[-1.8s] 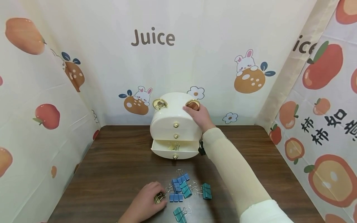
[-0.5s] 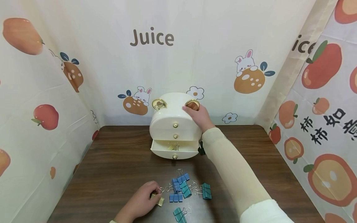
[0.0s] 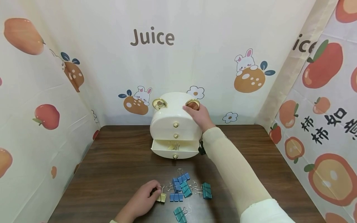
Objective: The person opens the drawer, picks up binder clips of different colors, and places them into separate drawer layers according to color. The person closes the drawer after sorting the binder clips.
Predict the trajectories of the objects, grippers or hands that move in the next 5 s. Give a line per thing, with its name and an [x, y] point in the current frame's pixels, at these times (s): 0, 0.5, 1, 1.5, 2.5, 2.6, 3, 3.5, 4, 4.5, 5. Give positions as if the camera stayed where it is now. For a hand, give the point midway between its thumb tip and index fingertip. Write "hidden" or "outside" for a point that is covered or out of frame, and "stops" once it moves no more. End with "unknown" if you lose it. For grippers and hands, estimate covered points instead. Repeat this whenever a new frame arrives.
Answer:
yellow binder clip: [162, 198] [163, 197] [164, 188] [169, 182] [177, 157] [179, 155] [182, 148] [186, 144] [188, 146] hidden hidden
left hand: [161, 194] [161, 193] [163, 187] [168, 181] [176, 158] [177, 155] [181, 149] [185, 145] [187, 147] [185, 152] [185, 150]

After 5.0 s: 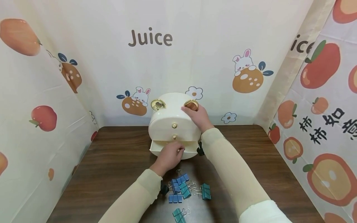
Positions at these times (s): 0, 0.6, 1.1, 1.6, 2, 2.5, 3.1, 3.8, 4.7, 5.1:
cream rounded bottom drawer: [184, 153] [184, 153] [184, 153] [184, 153] [184, 153] [172, 154] [173, 154] [172, 151] [173, 147] [172, 145]
left hand: [184, 151] [179, 149] [170, 155] [168, 159] [170, 160] [171, 160] [176, 159] [178, 158] [178, 153] [177, 151]

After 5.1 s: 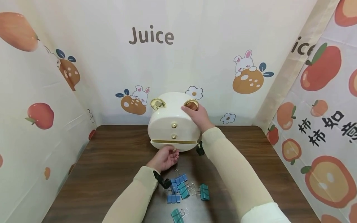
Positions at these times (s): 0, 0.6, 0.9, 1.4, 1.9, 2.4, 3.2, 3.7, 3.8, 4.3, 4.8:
cream rounded bottom drawer: [173, 146] [174, 144] [174, 143] [174, 144] [173, 144] [183, 145] [183, 145] [183, 145] [183, 145] hidden hidden
left hand: [176, 151] [176, 148] [176, 148] [177, 149] [176, 149] [178, 145] [178, 137] [177, 139] [177, 140] [177, 145] [177, 151]

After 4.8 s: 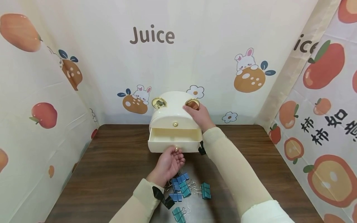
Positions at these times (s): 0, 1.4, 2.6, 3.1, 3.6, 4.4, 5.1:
blue binder clip: [176, 185] [176, 185] [176, 185] [175, 184] [173, 183] [168, 174] [164, 170]
blue binder clip: [176, 197] [176, 197] [176, 197] [176, 197] [172, 192] [171, 184] [170, 185]
left hand: [179, 150] [169, 150] [173, 176] [172, 185] [170, 182] [163, 171] [160, 167]

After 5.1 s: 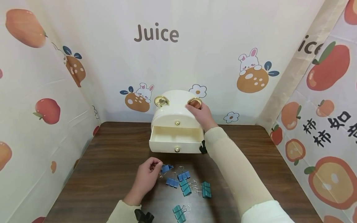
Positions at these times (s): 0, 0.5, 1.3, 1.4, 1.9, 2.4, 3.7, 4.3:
blue binder clip: [166, 168] [165, 166] [167, 139] [169, 136] [166, 134] [168, 138] hidden [166, 140]
left hand: [161, 165] [162, 162] [165, 134] [167, 131] [163, 131] [163, 135] [174, 137] [174, 137]

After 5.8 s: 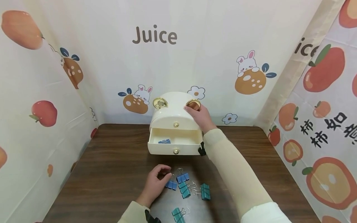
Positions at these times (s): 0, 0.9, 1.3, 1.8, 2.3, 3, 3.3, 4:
blue binder clip: [171, 185] [172, 185] [171, 186] [171, 187] [169, 186] [165, 176] [164, 169] [169, 147]
left hand: [171, 173] [173, 178] [172, 177] [173, 178] [172, 178] [167, 171] [166, 164] [169, 145]

